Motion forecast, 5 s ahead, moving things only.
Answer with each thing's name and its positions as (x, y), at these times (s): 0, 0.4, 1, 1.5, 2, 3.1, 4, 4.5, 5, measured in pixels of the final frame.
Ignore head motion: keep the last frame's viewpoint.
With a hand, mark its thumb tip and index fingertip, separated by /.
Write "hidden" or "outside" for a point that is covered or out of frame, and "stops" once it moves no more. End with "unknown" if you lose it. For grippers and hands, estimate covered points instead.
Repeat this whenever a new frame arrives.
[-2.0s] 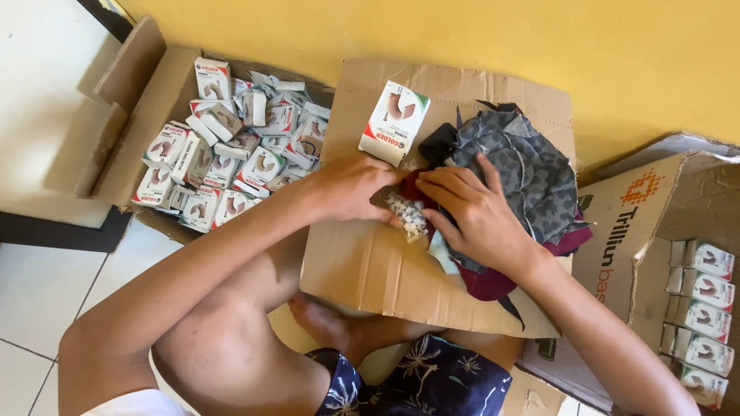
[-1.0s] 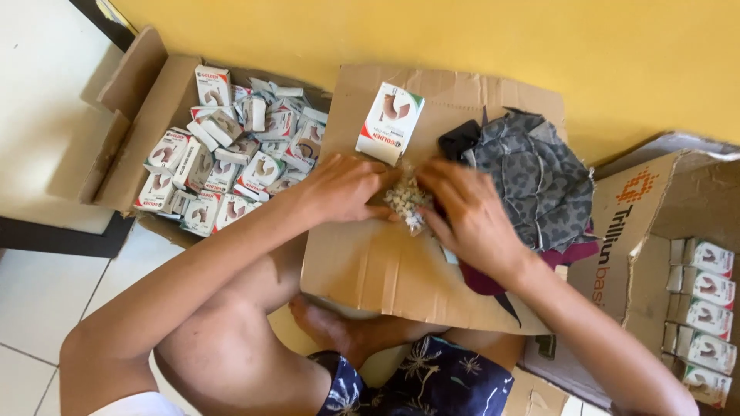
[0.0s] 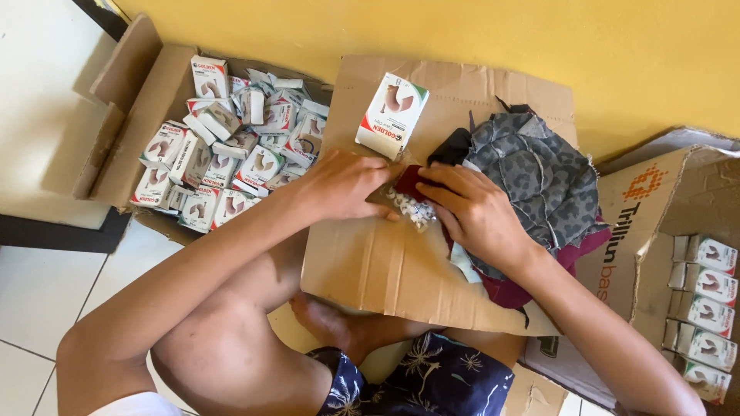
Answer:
clear plastic bag of white cable clips: (409, 206) (398, 205) (402, 203) (401, 204) (387, 194) (391, 192) (403, 198) (394, 186) (394, 187)
right hand: (426, 200)/(425, 192) (421, 217)/(412, 207) (421, 208)/(416, 196) (419, 210)/(413, 195) (412, 226)/(401, 212) (416, 231)/(409, 220) (426, 215)/(420, 198) (419, 234)/(409, 219) (426, 224)/(415, 212)

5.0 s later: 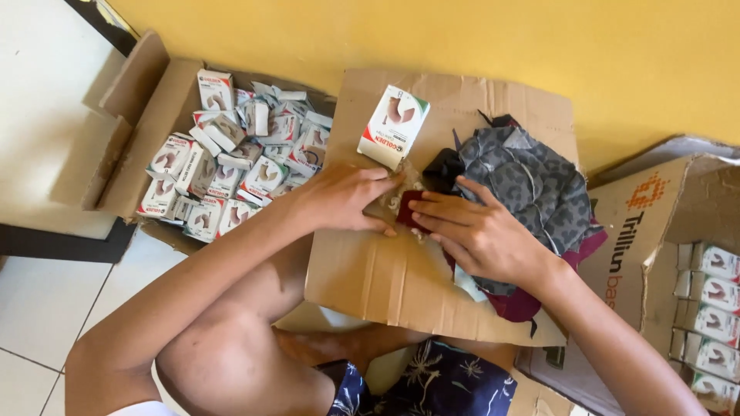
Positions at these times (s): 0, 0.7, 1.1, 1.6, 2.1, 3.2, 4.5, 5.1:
clear plastic bag of white cable clips: (397, 196) (398, 200) (399, 203) (405, 195) (407, 222) (414, 225) (403, 243) (383, 221)
left hand: (396, 241)/(386, 194) (396, 237)/(384, 195) (395, 238)/(387, 192) (395, 233)/(395, 184) (402, 254)/(398, 201) (390, 208)/(387, 216) (382, 205)/(404, 182) (382, 206)/(399, 178)
right hand: (429, 233)/(418, 221) (427, 234)/(421, 224) (432, 228)/(426, 219) (425, 247)/(420, 238) (419, 220)/(418, 208) (418, 217)/(422, 210) (409, 238)/(405, 229) (404, 262)/(399, 260)

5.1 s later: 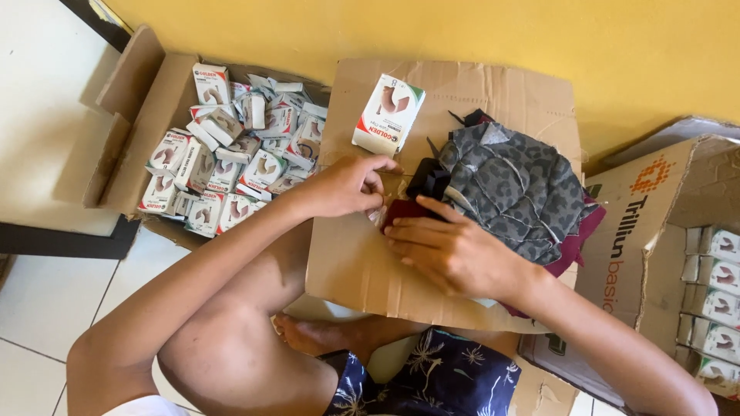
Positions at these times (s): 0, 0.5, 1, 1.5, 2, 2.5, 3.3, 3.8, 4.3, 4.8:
clear plastic bag of white cable clips: (382, 215) (406, 230) (391, 213) (413, 218) (414, 231) (386, 215) (389, 215) (404, 230) (397, 223) (396, 217)
left hand: (380, 199)/(397, 171) (379, 198)/(399, 172) (379, 199)/(399, 176) (382, 189)/(398, 184) (395, 233)/(389, 200) (379, 244)/(376, 207) (380, 243)/(382, 203) stops
right hand: (401, 256)/(396, 253) (421, 224)/(417, 210) (415, 250)/(405, 249) (441, 200)/(441, 193) (425, 216)/(423, 206) (416, 249)/(410, 243) (419, 247)/(414, 243) (425, 226)/(428, 218) (425, 243)/(426, 239) (420, 255)/(427, 254)

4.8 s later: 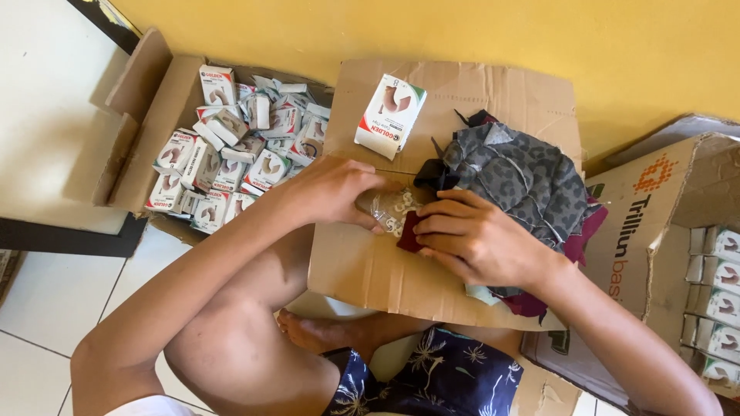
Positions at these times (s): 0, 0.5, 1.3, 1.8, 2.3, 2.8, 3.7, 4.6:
clear plastic bag of white cable clips: (395, 214) (399, 217) (399, 226) (383, 212) (410, 237) (385, 213) (387, 213) (410, 233)
left hand: (381, 236)/(382, 196) (382, 243)/(367, 203) (377, 235)/(378, 199) (391, 244)/(390, 208) (395, 246)/(378, 211) (401, 246)/(395, 203) (402, 248)/(391, 206) (397, 247)/(387, 203)
right hand: (418, 251)/(426, 250) (430, 238)/(442, 238) (413, 220)/(416, 209) (401, 246)/(402, 237) (413, 221)/(419, 211) (399, 245)/(398, 238) (406, 242)/(412, 242) (429, 227)/(432, 225)

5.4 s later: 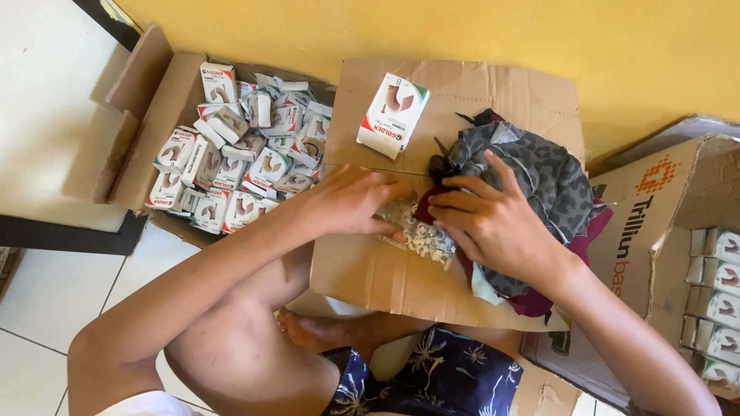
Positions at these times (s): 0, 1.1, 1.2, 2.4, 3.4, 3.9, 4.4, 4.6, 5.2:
clear plastic bag of white cable clips: (415, 231) (405, 225) (389, 217) (387, 215) (390, 214) (400, 221) (390, 213) (400, 220) (387, 214)
left hand: (397, 237)/(399, 201) (385, 196)/(385, 188) (384, 193)/(386, 187) (384, 192)/(387, 187) (385, 190)/(385, 184) stops
right hand: (435, 222)/(439, 218) (430, 223)/(431, 220) (420, 247)/(420, 247) (415, 241)/(414, 238) (418, 248)/(417, 243) (424, 226)/(426, 216) (416, 248)/(412, 240) (427, 226)/(425, 218) (418, 239)/(411, 232)

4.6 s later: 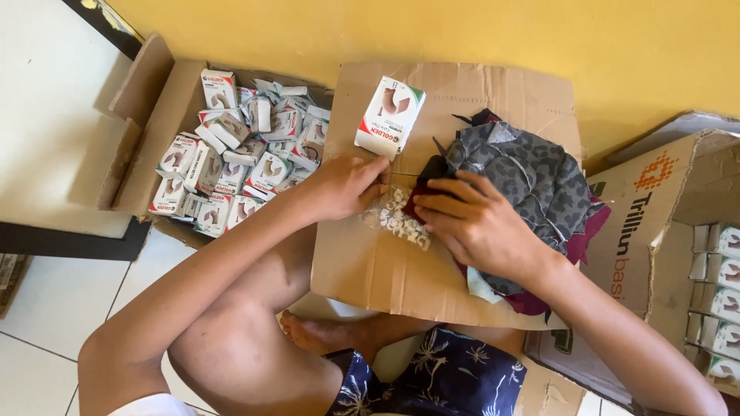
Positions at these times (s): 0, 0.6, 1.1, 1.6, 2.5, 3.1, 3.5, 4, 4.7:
clear plastic bag of white cable clips: (398, 220) (385, 213) (385, 211) (392, 210) (403, 211) (402, 204) (393, 209) (406, 224) (409, 227)
left hand: (382, 188)/(380, 184) (379, 186)/(380, 183) (382, 187)/(379, 184) (382, 188)/(382, 183) (394, 230)/(397, 179) (392, 226)/(398, 179) (389, 229)/(400, 185) (395, 240)/(404, 189) (397, 244)/(403, 189)
right hand: (424, 225)/(422, 217) (415, 238)/(408, 231) (411, 243)/(409, 239) (423, 234)/(422, 233) (440, 213)/(432, 210) (437, 238)/(432, 237) (424, 230)/(419, 224) (429, 218)/(422, 210) (428, 217)/(419, 207)

